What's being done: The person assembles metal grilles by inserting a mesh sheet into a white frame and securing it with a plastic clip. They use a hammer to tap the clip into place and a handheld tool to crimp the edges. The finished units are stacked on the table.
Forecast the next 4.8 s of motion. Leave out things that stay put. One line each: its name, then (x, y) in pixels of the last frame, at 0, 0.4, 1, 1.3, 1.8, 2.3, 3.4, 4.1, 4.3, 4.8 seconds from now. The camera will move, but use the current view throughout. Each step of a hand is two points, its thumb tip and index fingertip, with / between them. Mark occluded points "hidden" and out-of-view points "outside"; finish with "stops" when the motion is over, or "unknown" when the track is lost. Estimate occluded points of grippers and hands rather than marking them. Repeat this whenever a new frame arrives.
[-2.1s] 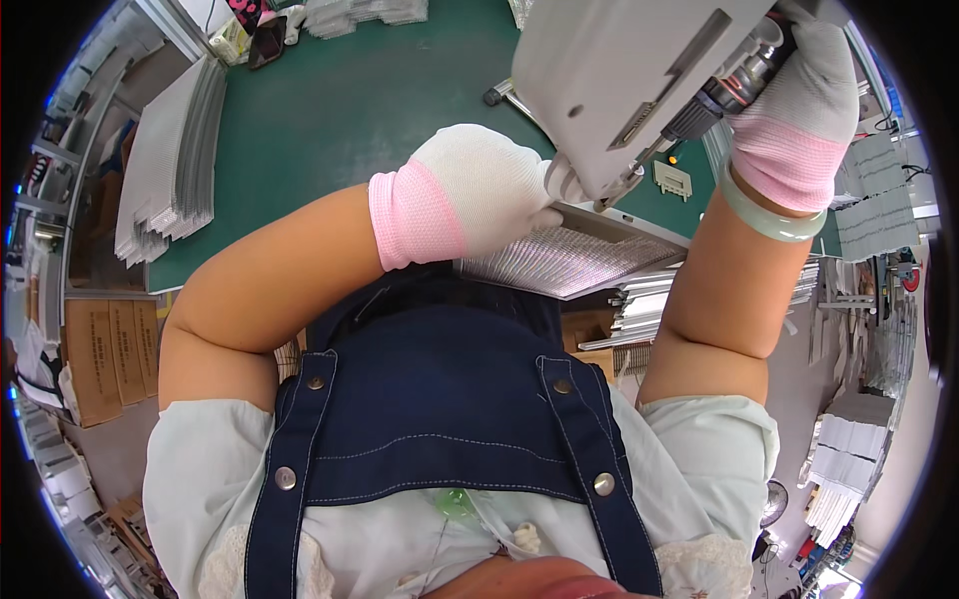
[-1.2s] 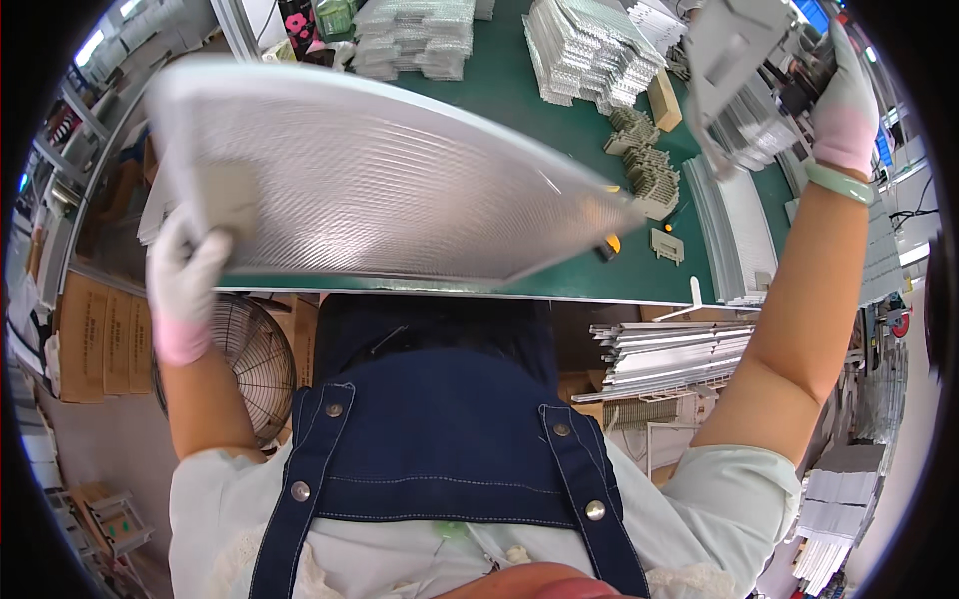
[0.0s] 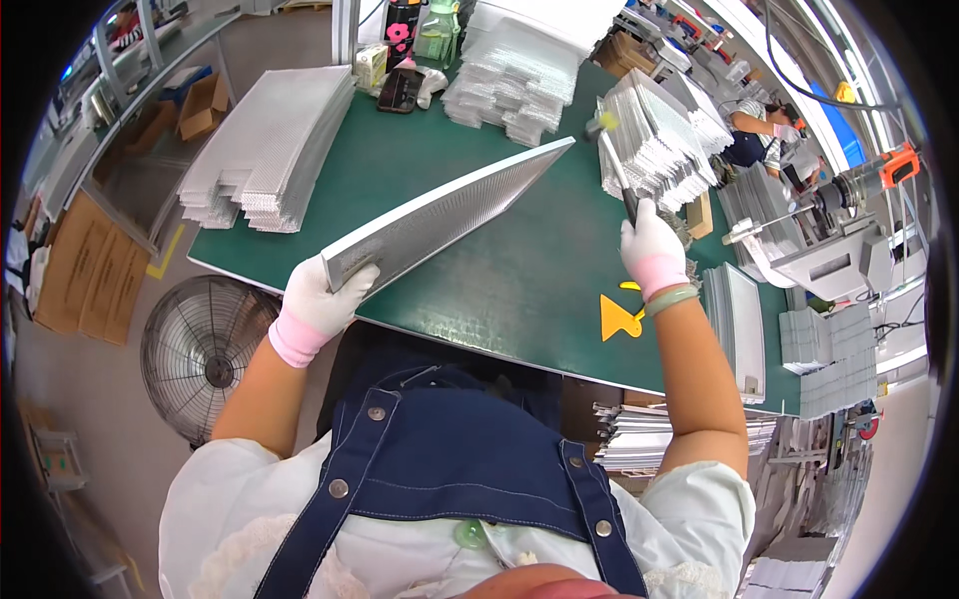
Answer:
framed metal mesh grille: (450, 217) (498, 259) (520, 280) (612, 273) (751, 338) (746, 332) stops
hammer with black handle: (620, 180) (598, 268) stops
fine metal mesh sheet: (259, 139) (259, 139) (259, 139) (259, 139) (259, 139) (259, 139) (296, 145) (485, 265) stops
coarse metal mesh sheet: hidden hidden hidden hidden hidden hidden hidden (518, 60) (518, 60) (550, 45)
left hand: (373, 272)/(373, 243) (516, 344)/(520, 276) (465, 343)/(464, 348) (532, 391)/(527, 385) (500, 356)/(499, 346) (208, 145)/(191, 132) (268, 195)/(255, 163) (465, 58)/(452, 58) (493, 48)/(476, 54) (494, 8)/(501, 11)
right hand: (626, 224)/(641, 219) (555, 322)/(551, 301) (598, 366)/(579, 336) (696, 365)/(694, 348) (767, 392)/(762, 393) (588, 342)/(601, 326) (588, 325)/(600, 305) (564, 125)/(583, 107) (560, 70)/(584, 76) (618, 52)/(628, 41)

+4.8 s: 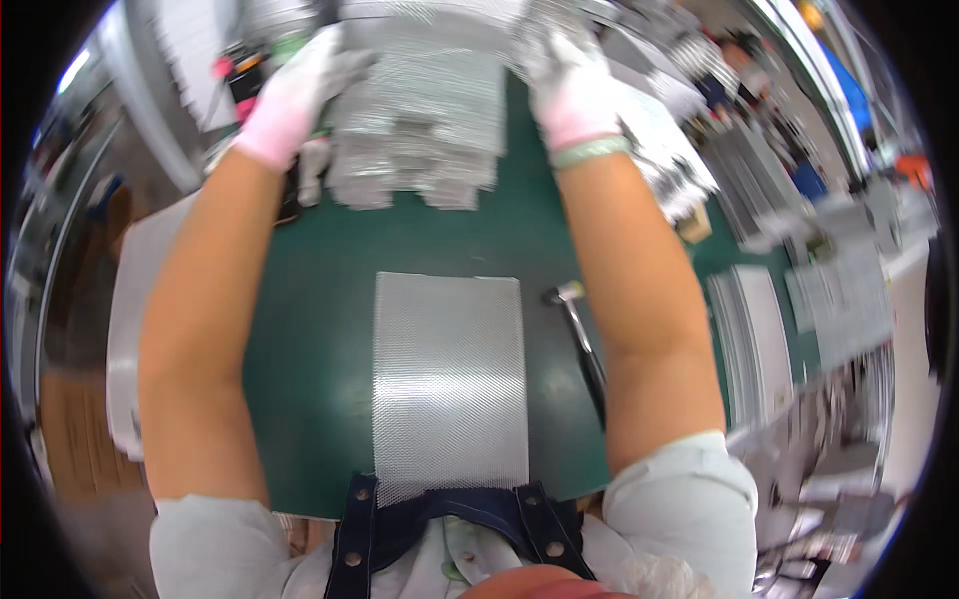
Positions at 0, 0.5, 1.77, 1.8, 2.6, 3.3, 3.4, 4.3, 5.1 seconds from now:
coarse metal mesh sheet: (435, 67) (452, 93) (460, 434) (460, 436) (457, 376) (460, 373) (458, 365) stops
left hand: (330, 41)/(350, 36) (390, 141)/(383, 119) (409, 470)/(374, 437) (407, 474)/(373, 442) (406, 406)/(369, 379) (408, 402)/(377, 386) (403, 400)/(375, 384) (423, 445)/(397, 371) (428, 480)/(404, 379)
right hand: (545, 40)/(554, 17) (588, 50)/(580, 45) (516, 483)/(550, 455) (516, 488)/(549, 460) (511, 419)/(546, 396) (515, 424)/(549, 399) (516, 421)/(547, 398) (493, 441)/(517, 379) (642, 92)/(667, 102)

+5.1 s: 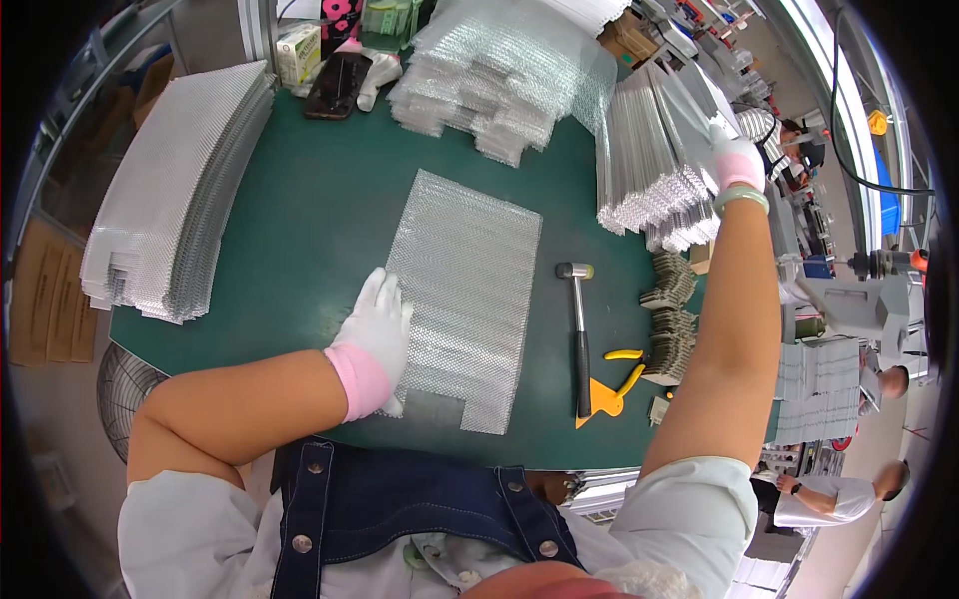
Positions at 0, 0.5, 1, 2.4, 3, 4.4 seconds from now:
diamond metal mesh sheet: (659, 112) (745, 158) (524, 335) (450, 327) (451, 327) (438, 387)
gray plastic clip: (659, 410) (659, 410) (659, 410) (659, 410) (659, 410) (624, 456)
left hand: (391, 410)/(403, 300) (398, 378)/(400, 307) (435, 394)/(439, 340) (401, 368)/(367, 296) (394, 378)/(363, 330) (371, 439)/(387, 473)
right hand: (709, 129)/(726, 147) (792, 195)/(792, 196) (663, 401)/(691, 362) (484, 383)/(531, 349) (487, 380)/(529, 355) (598, 467)/(635, 437)

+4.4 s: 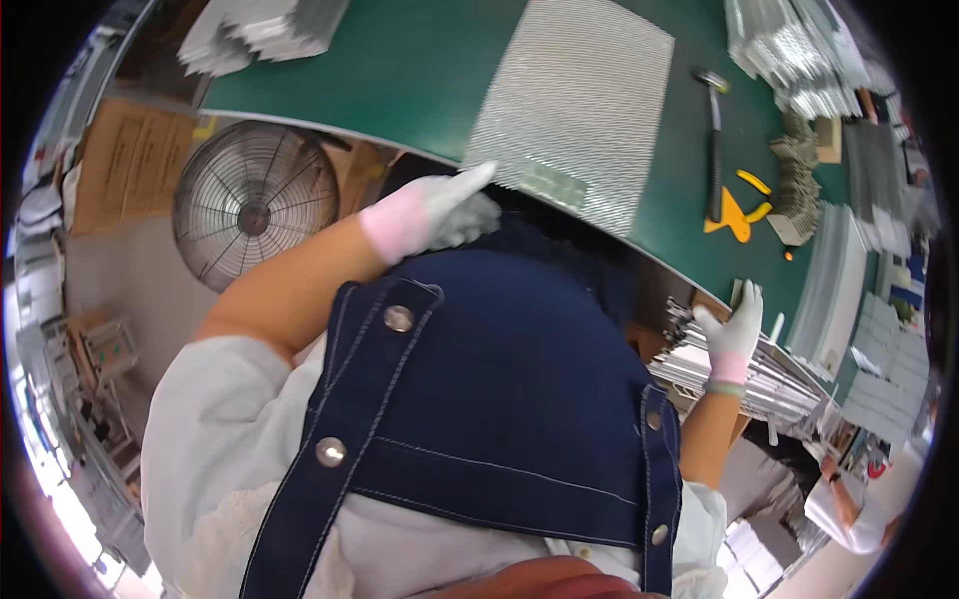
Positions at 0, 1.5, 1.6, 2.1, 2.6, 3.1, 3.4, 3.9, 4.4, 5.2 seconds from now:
diamond metal mesh sheet: (572, 108) (560, 115) (560, 115) (564, 111) (573, 113) (574, 126) (571, 125) (568, 117) (588, 109) (584, 91)
gray plastic clip: (739, 295) (535, 210) (535, 207) (539, 206) (542, 208) (558, 223) (558, 221) (554, 210) (565, 202) (568, 177)
left hand: (486, 166)/(493, 225) (514, 204)/(514, 214) (512, 205)/(506, 212) (510, 201)/(505, 212) (558, 166)/(596, 131) (565, 187)/(598, 157) (568, 182)/(600, 152) (502, 40)/(485, 27) (511, 62)/(522, 27) (549, 77)/(554, 34)
right hand: (707, 308)/(750, 283) (547, 223)/(532, 209) (551, 220)/(537, 209) (598, 213)/(581, 206) (535, 211)/(513, 228) (565, 221)/(540, 226) (560, 219)/(534, 223) (653, 192)/(652, 189) (642, 148)/(659, 141) (688, 366)/(684, 380)

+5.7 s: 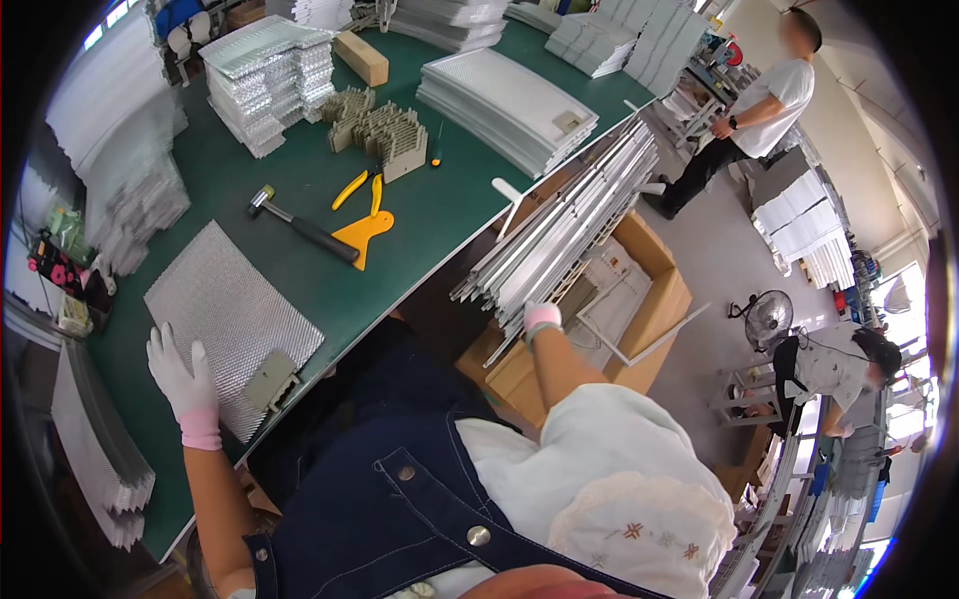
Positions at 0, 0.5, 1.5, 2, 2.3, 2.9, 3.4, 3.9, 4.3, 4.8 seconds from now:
diamond metal mesh sheet: (232, 322) (232, 322) (232, 322) (232, 322) (232, 322) (232, 322) (232, 322) (232, 322) (232, 322) (259, 364)
gray plastic clip: (271, 380) (271, 380) (271, 380) (271, 380) (271, 380) (271, 380) (271, 380) (271, 380) (271, 380) (295, 423)
white metal frame strip: hidden (420, 351) (340, 428) (345, 441) (347, 447) (339, 462) (339, 461) (337, 458) stops
left hand: (194, 346)/(164, 324) (382, 413)/(351, 338) (226, 404)/(210, 400) (250, 419)/(239, 434) (263, 438)/(272, 449) (270, 467)/(281, 462) (269, 471)/(275, 458) (257, 463)/(260, 447) (262, 459)/(263, 442) (262, 453)/(264, 437)
right hand: (524, 324)/(534, 313) (449, 306)/(446, 325) (318, 313)/(301, 273) (320, 327)/(319, 296) (347, 350)/(357, 319) (347, 379)/(350, 378) (350, 376)/(355, 376) (343, 379)/(341, 380) (343, 351)/(338, 364) (329, 365)/(328, 362)

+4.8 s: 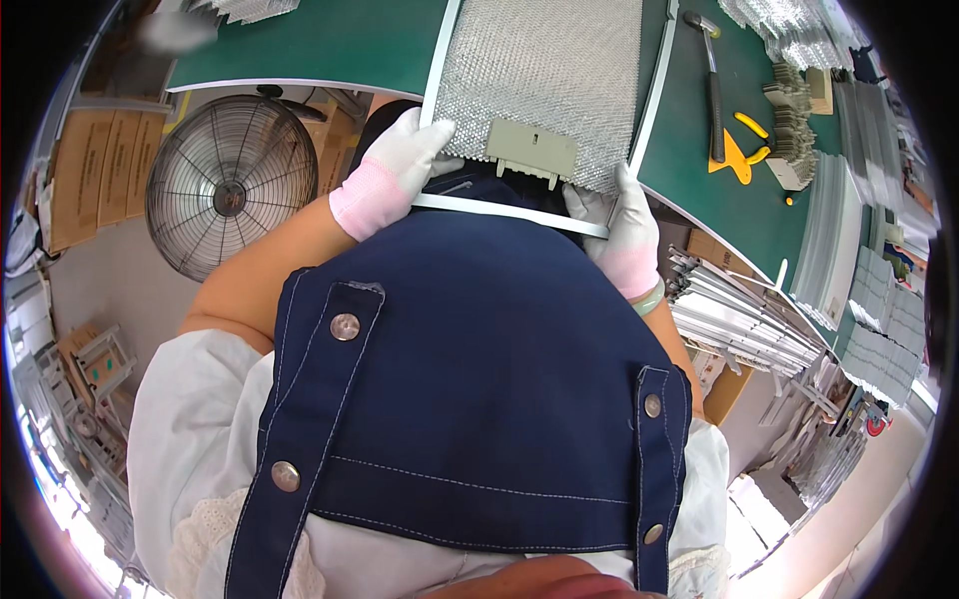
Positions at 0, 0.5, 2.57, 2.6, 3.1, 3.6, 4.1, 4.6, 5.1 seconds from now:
diamond metal mesh sheet: (542, 72) (540, 88) (549, 88) (547, 86) (562, 94) (626, 34) (663, 39) (596, 201) (573, 177)
gray plastic clip: (530, 151) (527, 166) (529, 174) (524, 174) (527, 212) (528, 211) (730, 267) (735, 324) (727, 320)
white metal frame strip: (509, 211) (516, 205) (523, 200) (518, 201) (511, 233) (519, 233) (718, 282) (746, 330) (726, 334)
left hand: (449, 121)/(456, 112) (455, 129)/(458, 124) (460, 128)/(459, 123) (453, 128)/(455, 123) (485, 102)/(492, 104) outside outside (703, 122)/(712, 85) (597, 45)/(578, 18)
right hand: (618, 169)/(610, 163) (613, 171)/(606, 169) (613, 185)/(598, 181) (607, 189)/(592, 186) (624, 192)/(608, 165) (644, 210)/(644, 157) (789, 200)/(772, 154) (766, 229)/(748, 204) (714, 130)/(736, 148)

